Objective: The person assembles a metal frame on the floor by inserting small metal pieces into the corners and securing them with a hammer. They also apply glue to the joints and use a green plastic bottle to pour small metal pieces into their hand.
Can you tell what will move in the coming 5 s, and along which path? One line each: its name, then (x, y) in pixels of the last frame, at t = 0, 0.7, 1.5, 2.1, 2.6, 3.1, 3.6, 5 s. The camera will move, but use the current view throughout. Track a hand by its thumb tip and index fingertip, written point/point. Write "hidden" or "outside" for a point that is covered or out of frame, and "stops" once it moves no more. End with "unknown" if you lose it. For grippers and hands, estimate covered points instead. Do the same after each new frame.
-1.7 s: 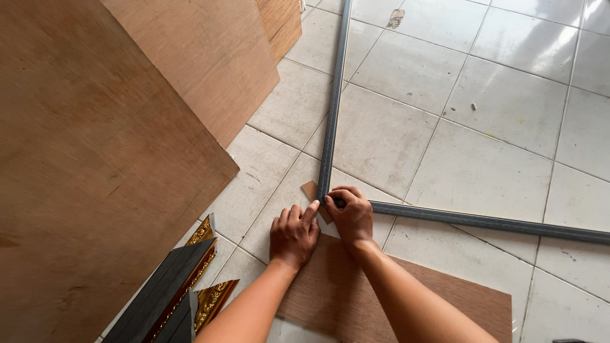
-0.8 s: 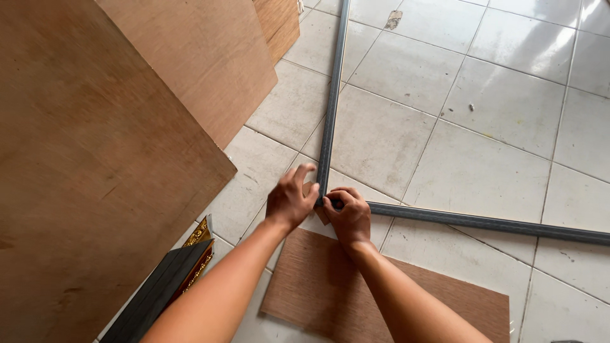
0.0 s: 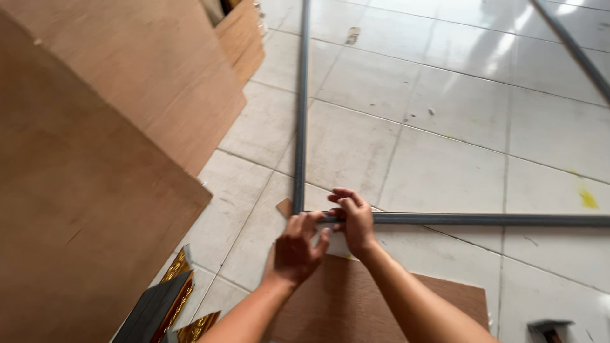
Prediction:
small hammer with wooden handle: (551, 333) outside (344, 218) (302, 208) (304, 197) (302, 206) (300, 206) (387, 262)
left hand: (327, 231)/(323, 219) (557, 336)/(581, 309) (299, 239)/(291, 213) (299, 240)/(297, 216) (297, 240)/(296, 216) (297, 243)/(295, 218) (297, 241)/(295, 217) (599, 296)/(596, 296)
right hand: (340, 200)/(334, 191) outside (345, 228)/(340, 219) (317, 226)/(308, 198) (318, 215)/(311, 188) (315, 222)/(307, 199) (313, 223)/(306, 199) outside

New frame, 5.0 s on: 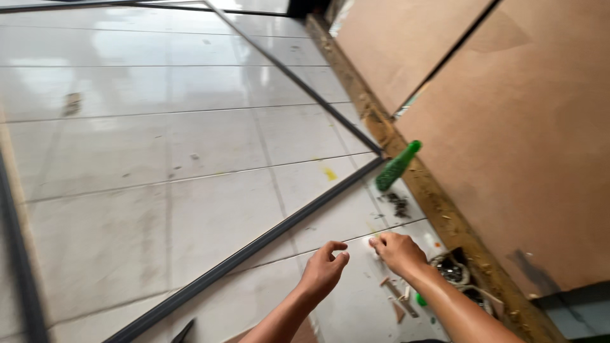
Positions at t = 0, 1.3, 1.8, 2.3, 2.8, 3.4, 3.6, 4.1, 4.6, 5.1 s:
small hammer with wooden handle: (183, 333) (183, 333) (183, 333) (183, 333) (183, 333) (183, 333) (183, 333) (183, 333) (140, 330) outside
small metal nail piece: hidden (406, 209) (348, 209) (131, 332) outside outside outside outside hidden hidden
left hand: (344, 254)/(347, 251) (400, 220)/(390, 212) (329, 217)/(322, 208) outside outside outside outside stops
right hand: (371, 239)/(382, 255) (409, 212)/(406, 210) (346, 210)/(348, 210) (132, 338)/(129, 335) outside outside outside outside outside/(140, 339) outside

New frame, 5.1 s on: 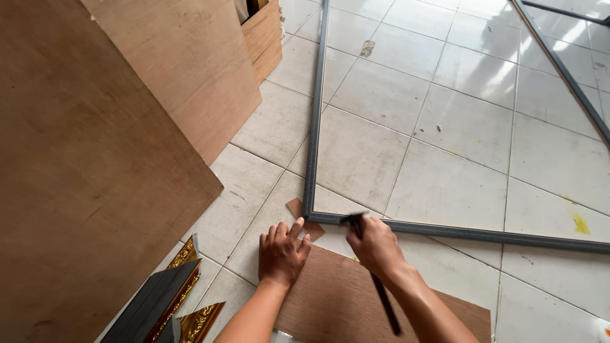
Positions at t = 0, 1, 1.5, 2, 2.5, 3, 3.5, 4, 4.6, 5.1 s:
small hammer with wooden handle: (370, 262) (314, 211) (312, 203) (310, 214) (308, 215) (326, 264) (353, 284) stops
small triangular plywood piece: hidden hidden hidden hidden hidden hidden hidden hidden outside (564, 331)
left hand: (307, 237)/(301, 221) (305, 238)/(299, 223) (304, 237)/(298, 222) (305, 236)/(300, 221) (305, 237)/(300, 221) (280, 217)/(282, 219) (337, 229)/(338, 237) (476, 284)/(444, 277) outside (560, 332)/(561, 335)
right hand: (349, 229)/(355, 231) (315, 221)/(318, 216) (314, 215)/(317, 211) (312, 220)/(319, 222) (309, 223)/(320, 225) (333, 263)/(343, 280) (356, 246)/(351, 249) (496, 309)/(487, 310) outside (571, 337)/(562, 332)

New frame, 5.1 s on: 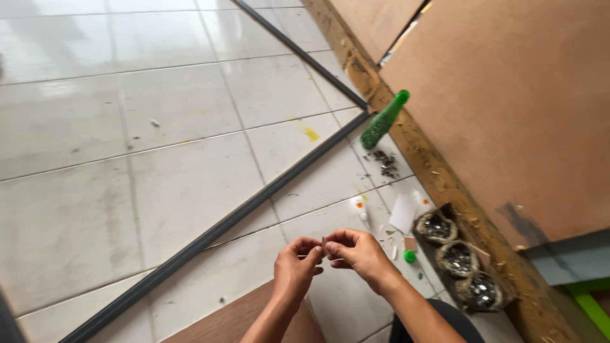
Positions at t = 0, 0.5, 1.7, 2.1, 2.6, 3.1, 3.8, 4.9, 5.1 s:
small white glue bottle: (359, 207) (359, 207) (177, 288) (108, 338) (85, 325) (90, 330) (90, 331) outside outside
small triangular plywood piece: (323, 244) (279, 273) (130, 292) outside outside outside outside outside outside
left hand: (321, 248)/(324, 249) (276, 281)/(279, 271) (127, 299)/(126, 292) outside outside outside outside outside outside
right hand: (327, 246)/(324, 244) (300, 254)/(300, 248) (166, 301)/(175, 297) outside outside/(59, 342) outside/(57, 341) outside outside outside

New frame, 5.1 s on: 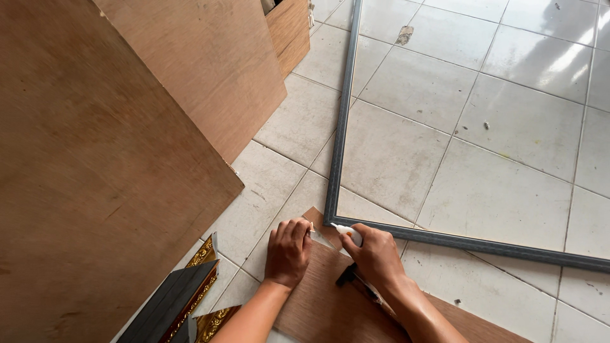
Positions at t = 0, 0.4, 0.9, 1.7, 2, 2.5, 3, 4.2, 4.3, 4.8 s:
small white glue bottle: (349, 234) (349, 231) (347, 232) (343, 225) (343, 220) (359, 208) (386, 199) stops
small triangular plywood piece: (312, 228) (318, 231) (318, 231) (319, 232) (319, 232) (317, 231) (327, 224) (332, 216) stops
left hand: (307, 234)/(310, 229) (312, 237)/(317, 229) (312, 237)/(318, 226) (313, 238)/(318, 227) (314, 238)/(318, 227) (309, 237)/(316, 228) (325, 227)/(327, 225) (308, 221)/(312, 209) (315, 224)/(318, 211) (322, 232)/(333, 215)
right hand: (343, 235)/(354, 247) (343, 233)/(356, 245) (341, 234)/(356, 245) (336, 226)/(352, 237) (337, 220)/(353, 233) (352, 208)/(350, 210) (383, 204)/(389, 190) (339, 225)/(340, 224) stops

